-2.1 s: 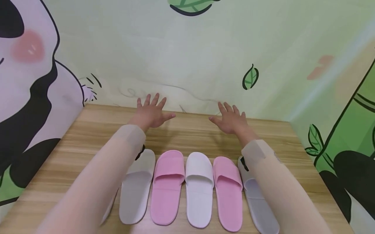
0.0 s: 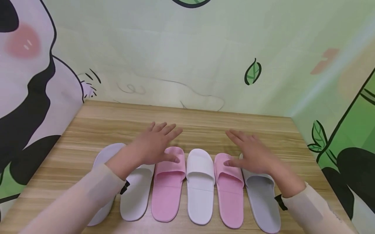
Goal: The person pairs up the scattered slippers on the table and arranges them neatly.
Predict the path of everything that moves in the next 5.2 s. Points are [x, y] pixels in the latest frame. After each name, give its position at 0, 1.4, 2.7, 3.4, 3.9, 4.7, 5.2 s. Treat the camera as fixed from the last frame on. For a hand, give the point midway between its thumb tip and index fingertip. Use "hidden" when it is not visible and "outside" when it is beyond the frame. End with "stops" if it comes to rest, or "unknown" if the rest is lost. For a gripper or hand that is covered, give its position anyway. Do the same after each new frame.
pink slipper: [169, 185] [169, 184] [170, 174] [170, 165] [171, 162] [174, 154] [175, 149]
pink slipper: [230, 190] [229, 189] [229, 181] [228, 174] [227, 170] [225, 164] [225, 158]
left hand: [179, 142] [176, 188] [175, 177] [176, 169] [176, 164] [179, 157] [182, 152]
right hand: [221, 145] [218, 183] [217, 177] [216, 171] [215, 167] [214, 160] [213, 154]

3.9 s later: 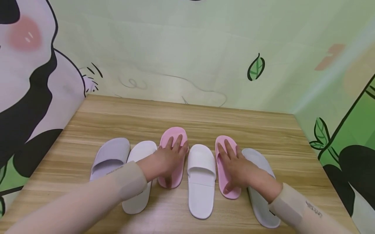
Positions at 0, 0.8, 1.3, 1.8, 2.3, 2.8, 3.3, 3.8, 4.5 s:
pink slipper: [172, 157] [175, 150] [177, 145] [179, 140] [180, 136] [181, 132] [182, 130] [183, 128] [184, 126]
pink slipper: [228, 166] [227, 160] [226, 154] [225, 149] [224, 145] [223, 141] [222, 137] [220, 132] [218, 129]
left hand: [178, 160] [180, 153] [183, 147] [184, 143] [185, 139] [186, 135] [187, 132] [187, 130] [189, 127]
right hand: [216, 163] [215, 156] [214, 150] [214, 146] [213, 142] [212, 138] [211, 134] [210, 129] [207, 126]

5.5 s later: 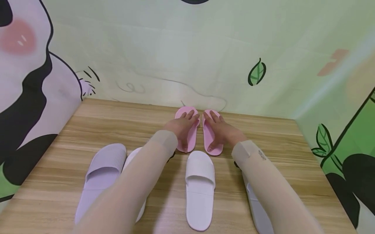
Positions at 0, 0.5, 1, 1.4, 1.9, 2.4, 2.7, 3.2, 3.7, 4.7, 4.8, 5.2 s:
left hand: [191, 131] [191, 131] [191, 131] [192, 131] [192, 130] [188, 128] [175, 138] [152, 164] [146, 177] [146, 181] unknown

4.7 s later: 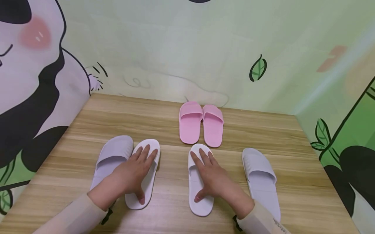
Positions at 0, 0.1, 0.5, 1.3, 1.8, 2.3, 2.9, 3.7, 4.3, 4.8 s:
white slipper: [143, 174] hidden hidden hidden hidden [143, 174] [142, 174] [140, 166] [138, 155] [138, 147]
white slipper: [201, 180] [201, 180] [198, 181] [186, 180] [179, 180] [174, 179] [171, 174] [168, 169] [164, 159] [164, 151]
right hand: [191, 171] [190, 170] [188, 171] [177, 171] [170, 171] [165, 169] unknown

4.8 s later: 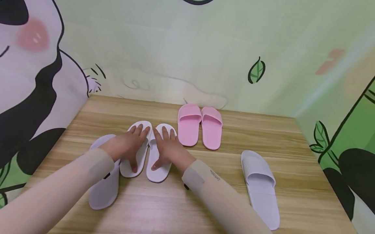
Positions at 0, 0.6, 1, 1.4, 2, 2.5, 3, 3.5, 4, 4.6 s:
white slipper: [136, 149] [137, 140] [138, 135] [139, 132] [141, 127] [142, 124] stops
white slipper: [162, 153] [162, 144] [162, 139] [162, 135] [162, 131] [164, 128] [164, 127] stops
left hand: [145, 146] [146, 137] [146, 134] [147, 129] [148, 125] [149, 123] stops

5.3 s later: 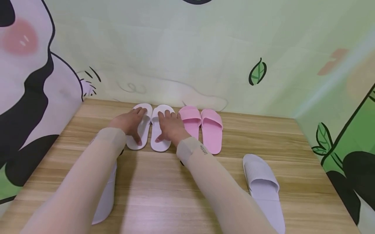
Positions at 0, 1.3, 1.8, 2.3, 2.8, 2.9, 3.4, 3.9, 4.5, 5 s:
lavender-gray slipper: [103, 186] [103, 186] [103, 186] [103, 186] [100, 182] [100, 182] [101, 182] [106, 184] [113, 189] [118, 193]
lavender-gray slipper: [264, 194] [264, 194] [264, 194] [264, 194] [264, 194] [264, 195] [263, 195] [260, 195] [256, 196] [252, 197]
left hand: [146, 126] [156, 126] [140, 141] [121, 155] [118, 163] [118, 164] [119, 166] [125, 169] [133, 173] [138, 177]
right hand: [158, 126] [177, 129] [216, 144] [237, 159] [249, 172] [248, 174] [244, 175] [241, 176] [238, 176] [234, 177]

